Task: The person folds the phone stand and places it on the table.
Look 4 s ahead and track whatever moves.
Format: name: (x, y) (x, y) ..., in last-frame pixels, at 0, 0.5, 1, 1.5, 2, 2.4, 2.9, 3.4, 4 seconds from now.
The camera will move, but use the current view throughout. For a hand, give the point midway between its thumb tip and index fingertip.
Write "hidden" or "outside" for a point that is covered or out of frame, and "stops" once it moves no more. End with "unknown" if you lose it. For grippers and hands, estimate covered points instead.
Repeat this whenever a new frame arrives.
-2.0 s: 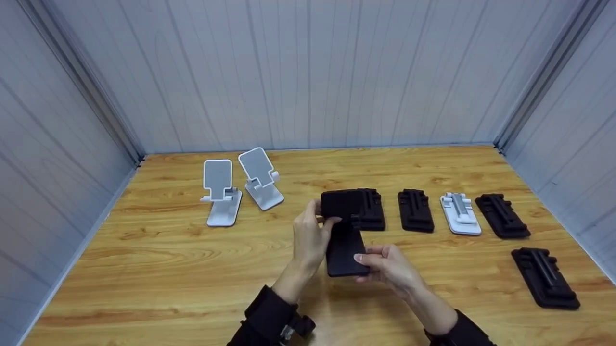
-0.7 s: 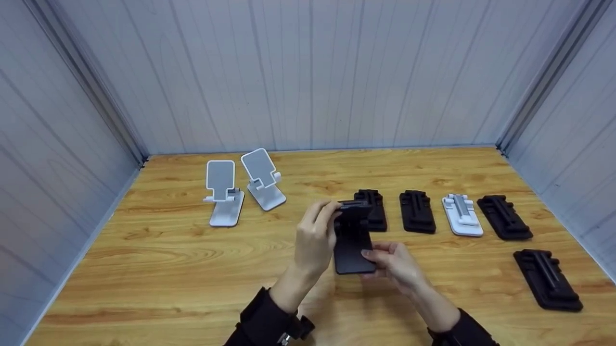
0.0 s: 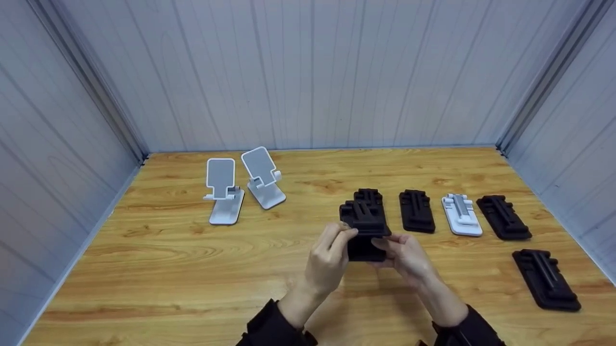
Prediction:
black phone stand: (365, 229) (364, 228) (366, 230) (370, 229) (372, 229) (370, 231) (366, 235) (399, 243) (454, 258)
left hand: (348, 229) (346, 239) (347, 241) (358, 244) (352, 235) (354, 240) (349, 245) (311, 218) (257, 182)
right hand: (364, 236) (367, 234) (376, 225) (380, 227) (383, 225) (378, 227) (376, 232) (411, 240) (469, 251)

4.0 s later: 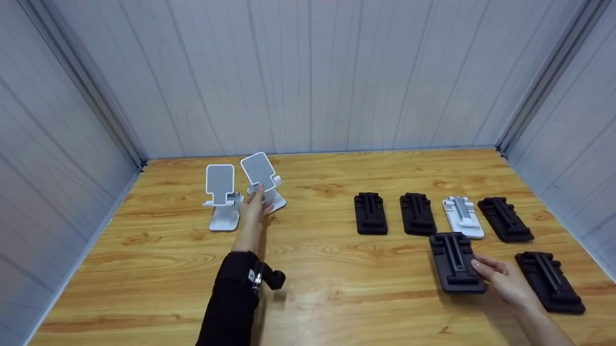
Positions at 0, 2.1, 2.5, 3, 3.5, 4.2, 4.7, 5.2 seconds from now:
black phone stand: (456, 262) (491, 273) stops
white phone stand: (262, 183) (294, 235) (296, 235) (329, 233) (354, 234) (351, 235) (351, 239) (357, 238)
left hand: (256, 187) (279, 222) (286, 227) (317, 223) (344, 226) (342, 229) (336, 219) (339, 204)
right hand: (471, 254) (492, 258) (424, 253) (363, 253) (354, 253) (353, 255) (350, 256) (356, 253)

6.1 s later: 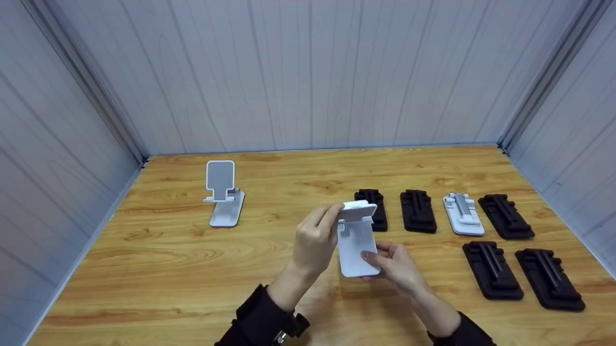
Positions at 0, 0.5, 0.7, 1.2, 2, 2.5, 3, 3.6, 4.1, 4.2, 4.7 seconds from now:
white phone stand: (358, 237) (364, 238) (365, 238) (368, 236) (370, 232) (374, 229) (373, 228) (369, 236) (409, 251) (422, 255) (440, 262)
left hand: (338, 203) (346, 221) (348, 229) (354, 244) (355, 240) (354, 234) (356, 239) (355, 251) (283, 221) (254, 212) (206, 193)
right hand: (359, 249) (362, 244) (363, 243) (371, 242) (372, 227) (378, 226) (377, 230) (373, 238) (415, 251) (428, 255) (451, 260)

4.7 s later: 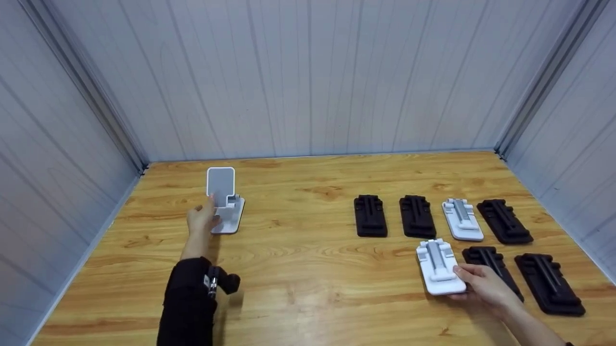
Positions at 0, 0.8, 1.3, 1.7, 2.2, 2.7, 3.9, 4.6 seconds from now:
white phone stand: (224, 200) (234, 205) (265, 229) (269, 234) (273, 239) (288, 239) (353, 227) (352, 233)
left hand: (206, 200) (226, 204) (256, 227) unknown
right hand: (451, 266) (449, 270) (452, 270) (449, 268) (424, 262) (382, 266) (348, 245) (345, 246)

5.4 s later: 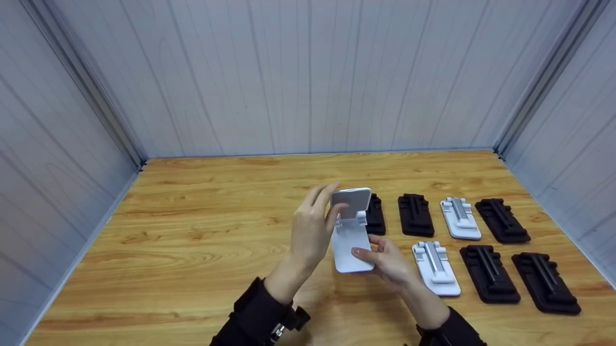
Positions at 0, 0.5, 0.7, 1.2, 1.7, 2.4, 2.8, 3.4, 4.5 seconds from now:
white phone stand: (352, 230) (352, 232) (354, 233) (360, 235) (360, 236) (360, 229) (361, 232) (365, 230) (366, 242)
left hand: (340, 193) (336, 196) (336, 199) (346, 213) (347, 231) (345, 232) (349, 238) (347, 228) (351, 251)
right hand: (345, 243) (347, 244) (349, 242) (351, 238) (351, 239) (364, 223) (364, 226) (370, 228) (370, 241)

